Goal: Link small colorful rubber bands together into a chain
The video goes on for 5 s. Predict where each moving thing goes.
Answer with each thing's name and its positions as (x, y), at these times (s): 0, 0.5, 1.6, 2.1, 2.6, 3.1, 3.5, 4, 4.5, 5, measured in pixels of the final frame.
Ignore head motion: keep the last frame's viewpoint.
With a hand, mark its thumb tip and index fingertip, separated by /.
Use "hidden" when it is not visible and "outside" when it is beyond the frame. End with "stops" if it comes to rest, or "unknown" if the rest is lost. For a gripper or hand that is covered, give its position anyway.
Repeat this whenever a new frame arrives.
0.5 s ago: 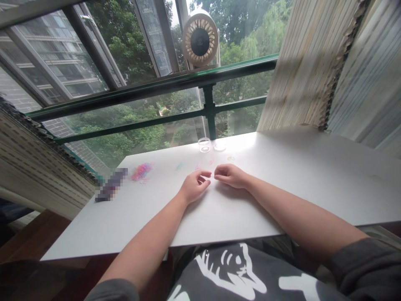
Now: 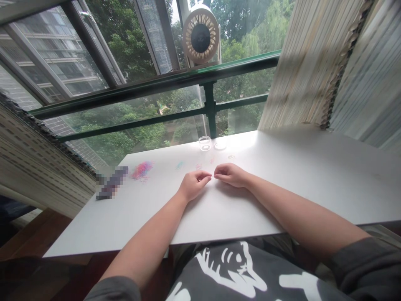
small pink rubber band: (211, 176) (209, 176) (195, 170) (196, 170) (197, 170) hidden hidden hidden hidden hidden
left hand: (210, 179)/(212, 177) (209, 179)/(211, 177) (194, 172)/(194, 172) (193, 173)/(194, 171) (195, 173)/(194, 172) (200, 169)/(199, 170) (208, 163)/(206, 164) stops

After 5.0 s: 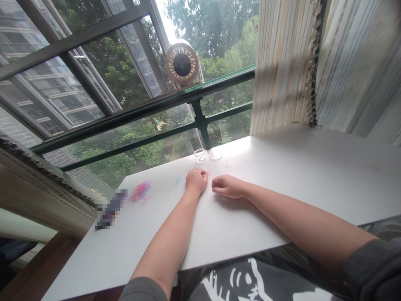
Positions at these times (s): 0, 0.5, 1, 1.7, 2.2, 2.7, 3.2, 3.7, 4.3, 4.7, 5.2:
left hand: (206, 175)/(206, 175) (194, 174)/(194, 174) (191, 180)/(193, 180) (197, 180)/(198, 179) (199, 180)/(197, 178) (198, 179)/(195, 179) (194, 178)/(194, 178) (184, 175)/(188, 173) (145, 189)/(145, 188) (136, 201)/(137, 199) (143, 208)/(142, 204)

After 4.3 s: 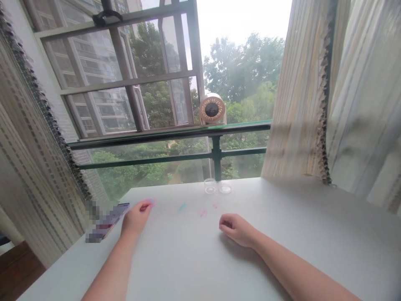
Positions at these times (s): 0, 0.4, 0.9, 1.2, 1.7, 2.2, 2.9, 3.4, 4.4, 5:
small pink rubber band: hidden hidden hidden hidden hidden (151, 214) (217, 211) (222, 224) (223, 226) (221, 218)
left hand: (150, 207)/(151, 205) (138, 217)/(139, 215) (141, 227)/(141, 222) (144, 228)/(145, 222) (148, 221)/(147, 219) (151, 217)/(150, 215) (217, 217)/(217, 208) (222, 224)/(218, 222) (223, 228)/(219, 226) (221, 224)/(220, 219)

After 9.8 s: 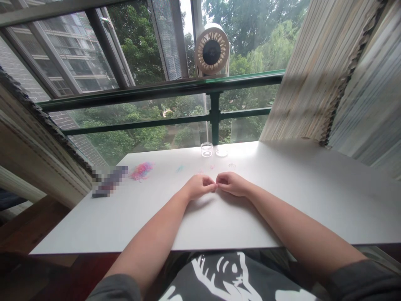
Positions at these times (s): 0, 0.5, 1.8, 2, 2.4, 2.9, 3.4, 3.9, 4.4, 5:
left hand: (217, 187)/(216, 189) (216, 188)/(215, 189) (217, 191)/(214, 192) (215, 191)/(213, 191) (199, 182)/(197, 172) (200, 182)/(198, 175) (199, 182)/(197, 174) stops

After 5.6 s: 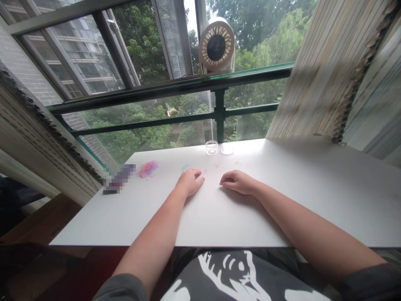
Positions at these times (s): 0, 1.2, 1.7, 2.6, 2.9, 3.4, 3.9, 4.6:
small pink rubber band: (220, 185) (220, 185) (220, 179) (213, 176) (209, 175) (203, 173) (202, 171) hidden
left hand: (204, 179)/(202, 173) (205, 177)/(203, 172) (220, 182)/(221, 181) (211, 177)/(212, 175) (208, 176)/(208, 174) (203, 173)/(202, 173) (201, 171)/(201, 172) (204, 174)/(204, 170)

